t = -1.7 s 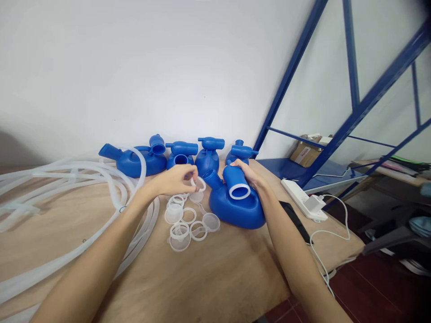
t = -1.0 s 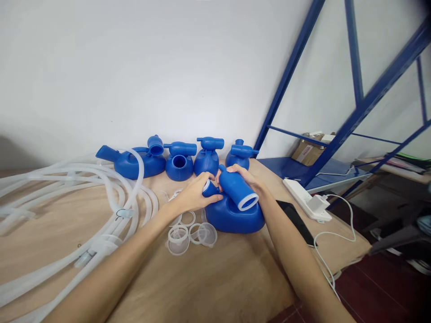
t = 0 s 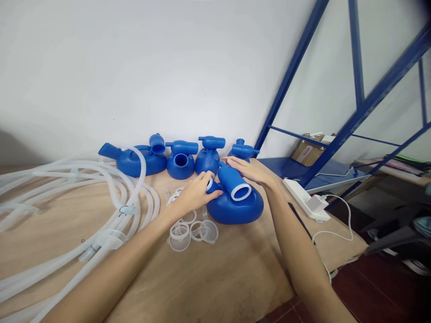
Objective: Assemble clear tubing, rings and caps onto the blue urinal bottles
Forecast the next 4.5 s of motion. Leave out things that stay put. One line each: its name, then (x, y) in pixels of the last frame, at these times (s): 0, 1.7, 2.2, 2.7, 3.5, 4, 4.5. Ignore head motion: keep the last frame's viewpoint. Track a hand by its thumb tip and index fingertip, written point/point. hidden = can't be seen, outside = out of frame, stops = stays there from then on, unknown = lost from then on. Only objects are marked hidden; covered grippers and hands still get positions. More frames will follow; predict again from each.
blue funnel receiver with white rim: (233, 181) (229, 177) (233, 180) (235, 167) (221, 160) (219, 173) (206, 179)
white plastic ring: (209, 184) (205, 176) (205, 176) hidden hidden hidden hidden
clear cap with strap: hidden hidden (225, 194) (218, 176) (206, 159) (212, 182) (196, 161)
right hand: (227, 159)/(221, 159) (227, 200)/(231, 160) (227, 202)/(233, 162) (226, 191)/(231, 148) (225, 204)/(200, 140) (230, 154)/(191, 156) (213, 140)/(186, 157)

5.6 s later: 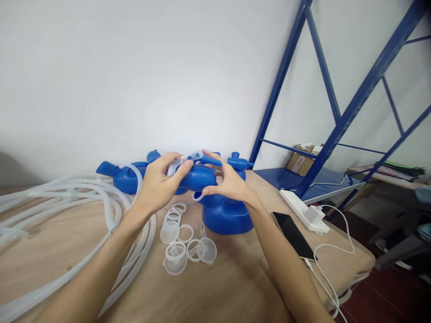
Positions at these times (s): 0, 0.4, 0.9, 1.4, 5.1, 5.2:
blue urinal bottle with handle: (226, 215) (226, 215) (226, 215) (226, 215) (238, 197) (239, 198)
blue funnel receiver with white rim: (198, 178) (201, 187) (203, 192) (208, 191) (227, 180) (226, 179)
clear cap with strap: (177, 167) (192, 172) (200, 173) (208, 176) (235, 192) (235, 192)
clear tubing with end fittings: (139, 179) (139, 179) (139, 179) (139, 179) (94, 226) (98, 222)
left hand: (191, 159)/(191, 165) (194, 172)/(200, 168) (198, 173)/(200, 176) (202, 177)/(213, 172) (185, 195)/(176, 170) (188, 195)/(177, 172)
right hand: (200, 191)/(200, 152) (203, 173)/(198, 169) (204, 173)/(207, 173) (211, 182)/(219, 178) (236, 183)/(228, 179) (236, 182)/(228, 178)

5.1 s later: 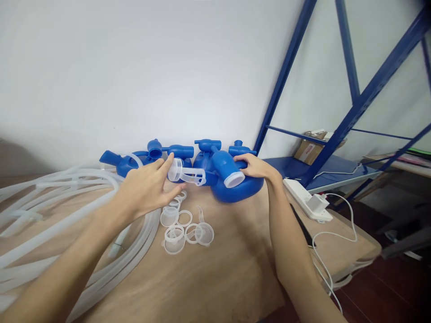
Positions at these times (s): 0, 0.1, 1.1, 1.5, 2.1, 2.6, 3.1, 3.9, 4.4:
blue urinal bottle with handle: (237, 185) (238, 185) (220, 196) (221, 196) (221, 197) (221, 197) (222, 198) (223, 193) (223, 193)
blue funnel receiver with white rim: (226, 168) (225, 167) (216, 175) (216, 174) (214, 175) (213, 175) (217, 175) (229, 172) (230, 172)
clear cap with strap: (234, 179) (233, 180) (223, 186) (221, 184) (215, 185) (213, 185) (217, 186) (230, 181) (232, 182)
clear tubing with end fittings: (88, 208) (92, 205) (108, 203) (123, 207) (131, 220) (134, 220) (134, 209) (132, 194) (131, 200)
left hand: (181, 182)/(173, 158) (183, 182)/(174, 160) (197, 181)/(184, 176) (202, 178)/(193, 166) (203, 184)/(195, 163) (202, 180)/(195, 165) (204, 176)/(195, 173) (208, 181)/(209, 178) (207, 176)/(204, 180)
right hand: (235, 171)/(228, 167) (235, 170)/(227, 166) (222, 185)/(212, 170) (219, 185)/(212, 175) (219, 184)/(215, 176) (219, 195)/(212, 174) (218, 191)/(217, 175) (224, 190)/(225, 174) (224, 189)/(226, 174)

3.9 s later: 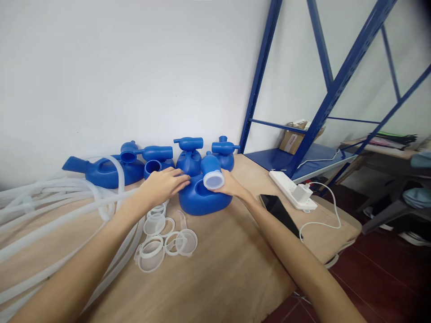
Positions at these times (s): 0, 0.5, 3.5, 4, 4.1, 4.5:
blue funnel receiver with white rim: (211, 170) (213, 171) (222, 167) stops
clear cap with strap: (213, 180) (215, 180) (224, 175) stops
clear tubing with end fittings: (81, 212) (83, 218) hidden hidden hidden (58, 294)
right hand: (207, 190)/(208, 173) (207, 189)/(209, 173) (211, 181)/(215, 167) (211, 182)/(217, 173) (212, 181)/(217, 173) (211, 183)/(217, 162)

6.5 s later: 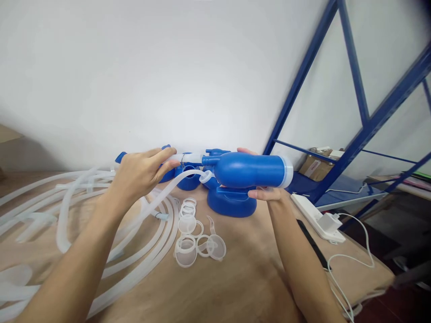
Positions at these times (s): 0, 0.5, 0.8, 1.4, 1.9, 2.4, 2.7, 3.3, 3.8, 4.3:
blue funnel receiver with white rim: (248, 170) (243, 174) (241, 174) (243, 167) (244, 171) (235, 172) (235, 172) (246, 160) (241, 160) (243, 164)
clear cap with strap: (288, 172) (278, 176) (277, 176) (277, 163) (275, 163) (264, 161) (264, 163) (282, 156) (276, 158) (280, 163)
clear tubing with end fittings: (64, 242) (72, 241) (75, 242) (87, 247) (97, 249) (98, 252) (93, 256) (125, 237) (117, 245) (116, 244)
left hand: (176, 158)/(174, 156) (184, 164)/(183, 157) (190, 169)/(189, 163) (194, 168)/(190, 168) (199, 174)/(196, 173) (204, 175)/(199, 172) (206, 175)/(200, 172) (211, 166)/(210, 157) (205, 159)/(208, 177) (207, 166)/(203, 185)
right hand: (250, 195)/(235, 150) (244, 197)/(233, 154) (238, 196)/(235, 145) (250, 171)/(258, 148) (249, 168)/(250, 147) (244, 159)/(240, 150) (243, 162)/(239, 148) (267, 150)/(261, 141) (258, 157)/(259, 143) (256, 170)/(262, 147)

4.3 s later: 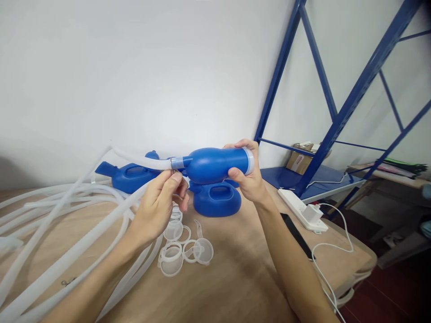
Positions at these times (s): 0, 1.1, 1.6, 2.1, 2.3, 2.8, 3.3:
blue urinal bottle with handle: (217, 198) (217, 198) (217, 198) (217, 198) (223, 195) (216, 181) (250, 163)
blue funnel receiver with white rim: (216, 165) (214, 167) (238, 165) (214, 161) (203, 156) (217, 151) (283, 132)
clear cap with strap: (250, 161) (247, 168) (270, 160) (236, 149) (222, 144) (238, 132) (302, 127)
clear tubing with end fittings: (57, 264) (45, 268) (54, 241) (73, 249) (73, 245) (59, 218) (186, 119)
left hand: (180, 171)/(178, 190) (182, 170)/(179, 191) (180, 174)/(167, 145) (189, 178)/(175, 184) (183, 172)/(171, 182) (189, 182)/(174, 191) (152, 169)/(175, 151)
right hand: (226, 170)/(235, 148) (219, 179)/(234, 159) (248, 170)/(251, 146) (221, 191)/(224, 185) (215, 196)/(222, 185) (207, 171)/(223, 168) (261, 146)/(271, 154)

